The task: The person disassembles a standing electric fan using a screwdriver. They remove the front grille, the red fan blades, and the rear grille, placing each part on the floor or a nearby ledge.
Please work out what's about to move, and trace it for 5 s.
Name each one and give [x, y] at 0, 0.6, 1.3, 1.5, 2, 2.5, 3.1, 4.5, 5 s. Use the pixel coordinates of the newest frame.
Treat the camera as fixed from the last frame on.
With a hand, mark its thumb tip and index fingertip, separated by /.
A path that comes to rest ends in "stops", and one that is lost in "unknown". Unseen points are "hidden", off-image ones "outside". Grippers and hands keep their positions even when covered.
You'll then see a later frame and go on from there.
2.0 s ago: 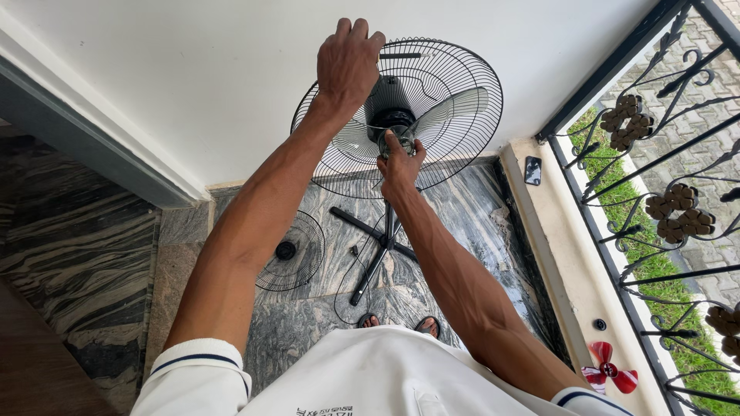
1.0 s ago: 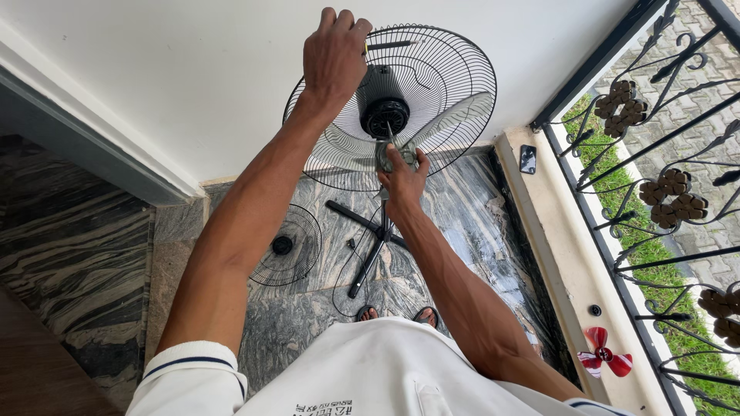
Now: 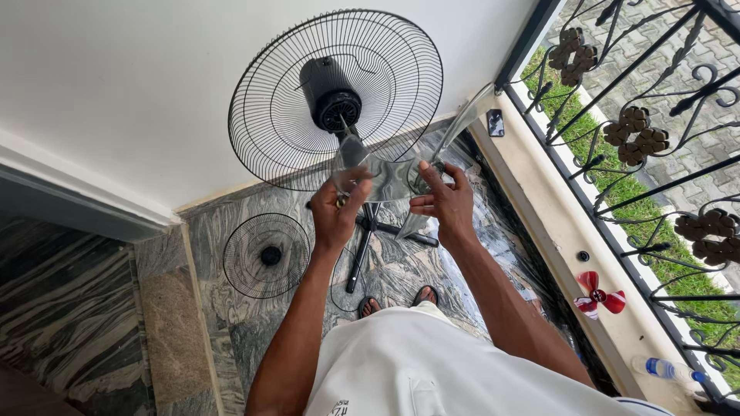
clear three-blade fan propeller: [421, 177] [411, 179] [421, 173] [439, 161] [477, 169] [540, 194] [553, 193] [556, 183] [556, 183]
black and yellow screwdriver: [341, 200] [317, 189] [332, 194] [374, 222] [395, 223] [443, 208] [465, 227] [442, 241] [435, 238]
left hand: [363, 186]/[363, 173] [333, 170]/[338, 164] [361, 183]/[365, 178] [399, 215]/[404, 206] [420, 225]/[427, 209] [466, 224]/[462, 213] [483, 230]/[470, 228] [452, 226]/[454, 233] [437, 227]/[441, 226]
right hand: [427, 167]/[444, 165] [435, 195]/[434, 170] [457, 166]/[437, 164] [478, 154]/[448, 144] [497, 170]/[472, 161] [493, 222]/[504, 228] [515, 228]/[535, 229] [453, 256]/[447, 252] [439, 254]/[433, 247]

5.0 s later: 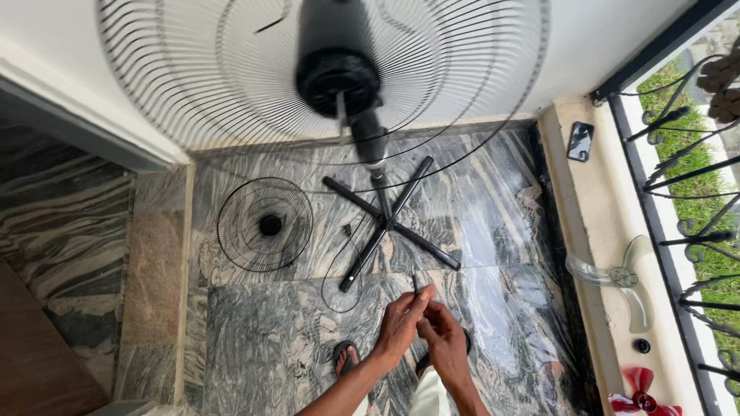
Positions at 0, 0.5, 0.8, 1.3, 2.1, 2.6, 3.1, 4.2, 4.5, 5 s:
black and yellow screwdriver: [421, 300] [386, 259] [419, 170] [385, 93] [384, 87] [383, 64] [402, 37] outside outside outside
left hand: [422, 295]/[433, 289] [374, 258]/[384, 245] [357, 205]/[366, 190] [351, 168]/[361, 157] [351, 156]/[360, 146] [346, 137]/[352, 119] [344, 128]/[344, 105] [291, 3]/outside outside outside
right hand: [420, 320]/[419, 307] [384, 271]/[391, 258] [410, 182]/[423, 161] [385, 109]/[394, 80] [382, 106]/[392, 85] [381, 83]/[391, 60] [402, 56]/[412, 32] outside outside outside

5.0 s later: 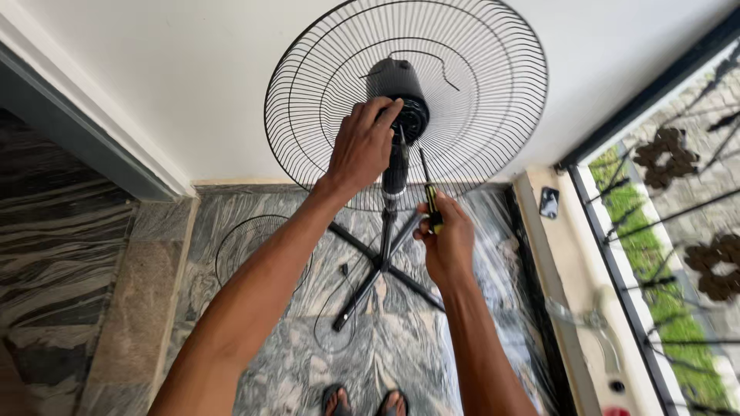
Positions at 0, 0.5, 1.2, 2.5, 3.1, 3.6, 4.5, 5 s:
black and yellow screwdriver: [430, 192] [416, 191] [420, 178] [419, 180] [420, 156] [419, 153] [422, 159] [418, 161]
left hand: [390, 132]/[398, 99] [401, 135]/[396, 110] [404, 135]/[395, 103] stops
right hand: [441, 193]/[431, 196] [422, 198]/[416, 199] [421, 180]/[421, 181] [425, 175]/[419, 172] [425, 159]/[429, 158] [421, 154]/[421, 157] [430, 159]/[424, 158] [413, 167]/[428, 153]

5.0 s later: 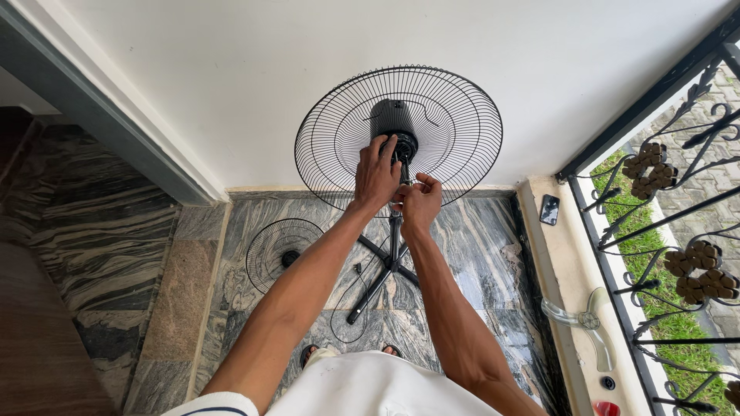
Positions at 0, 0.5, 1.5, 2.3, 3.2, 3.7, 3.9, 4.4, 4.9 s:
left hand: [400, 164]/[392, 137] [375, 164]/[389, 176] [411, 175]/[409, 182] [396, 163]/[404, 157] [398, 166]/[404, 160] [410, 170]/[406, 167] [412, 172]/[405, 167] [411, 172]/[407, 170] [403, 170]/[398, 172]
right hand: [404, 188]/[417, 177] [418, 179]/[421, 175] [411, 189]/[415, 187] [412, 193]/[416, 189] [414, 198]/[420, 192] [415, 193]/[419, 183] [415, 192]/[419, 182] [422, 189]/[419, 189] [424, 193]/[422, 193]

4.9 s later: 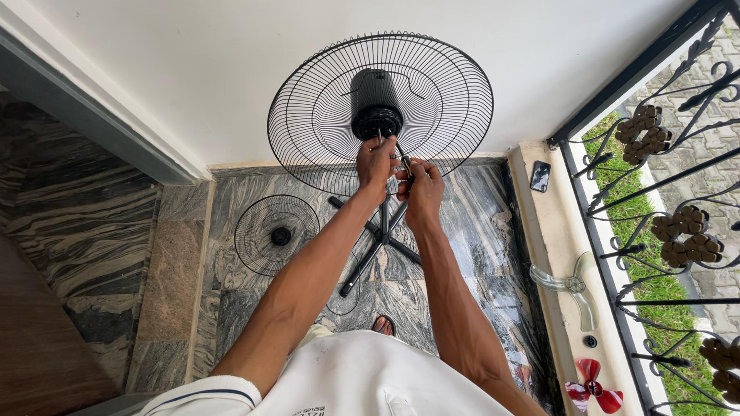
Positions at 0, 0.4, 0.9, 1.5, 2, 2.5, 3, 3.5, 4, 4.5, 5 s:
left hand: [392, 140]/[386, 142] [393, 124]/[390, 113] [391, 122]/[394, 109] [390, 120]/[393, 108] [390, 119]/[394, 109] [389, 119]/[393, 108] [387, 121]/[393, 110] [383, 127]/[385, 108] [403, 146]/[408, 152] stops
right hand: [414, 164]/[411, 163] [414, 164]/[413, 163] [416, 167]/[415, 164] [415, 168]/[413, 164] [414, 168]/[413, 164] [404, 175]/[411, 165] [410, 166]/[413, 160] [415, 156]/[420, 155] [408, 160]/[422, 146] [409, 164]/[416, 163] [412, 173]/[421, 165]

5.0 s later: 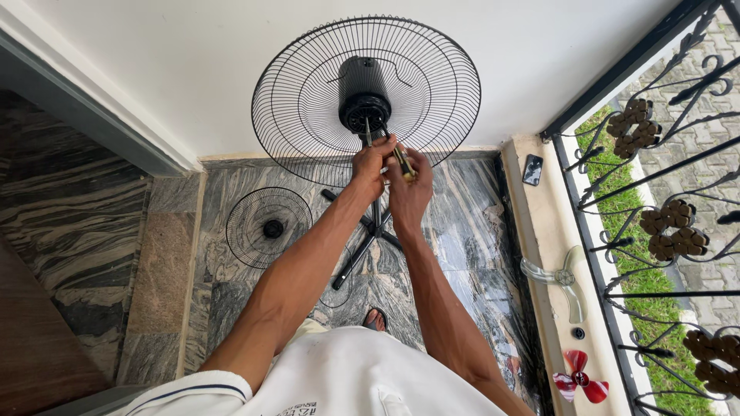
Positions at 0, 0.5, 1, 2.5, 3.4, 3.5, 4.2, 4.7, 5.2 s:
black and yellow screwdriver: [401, 158] [400, 158] [405, 163] [399, 161] [404, 170] [400, 170] [367, 180] [376, 177] [379, 178]
left hand: [393, 138]/[396, 139] [394, 142]/[393, 140] [393, 142]/[390, 139] [387, 142]/[388, 134] [366, 134]/[377, 129] [365, 134]/[377, 128] [350, 129]/[351, 135] [368, 133]/[367, 143] [376, 137]/[381, 138]
right hand: [399, 163]/[409, 156] [404, 164]/[408, 163] [403, 166]/[406, 160] [393, 172]/[403, 165] [402, 183]/[410, 174] [400, 184]/[406, 176] [374, 182]/[369, 179] [384, 180]/[377, 172] [387, 180]/[379, 173]

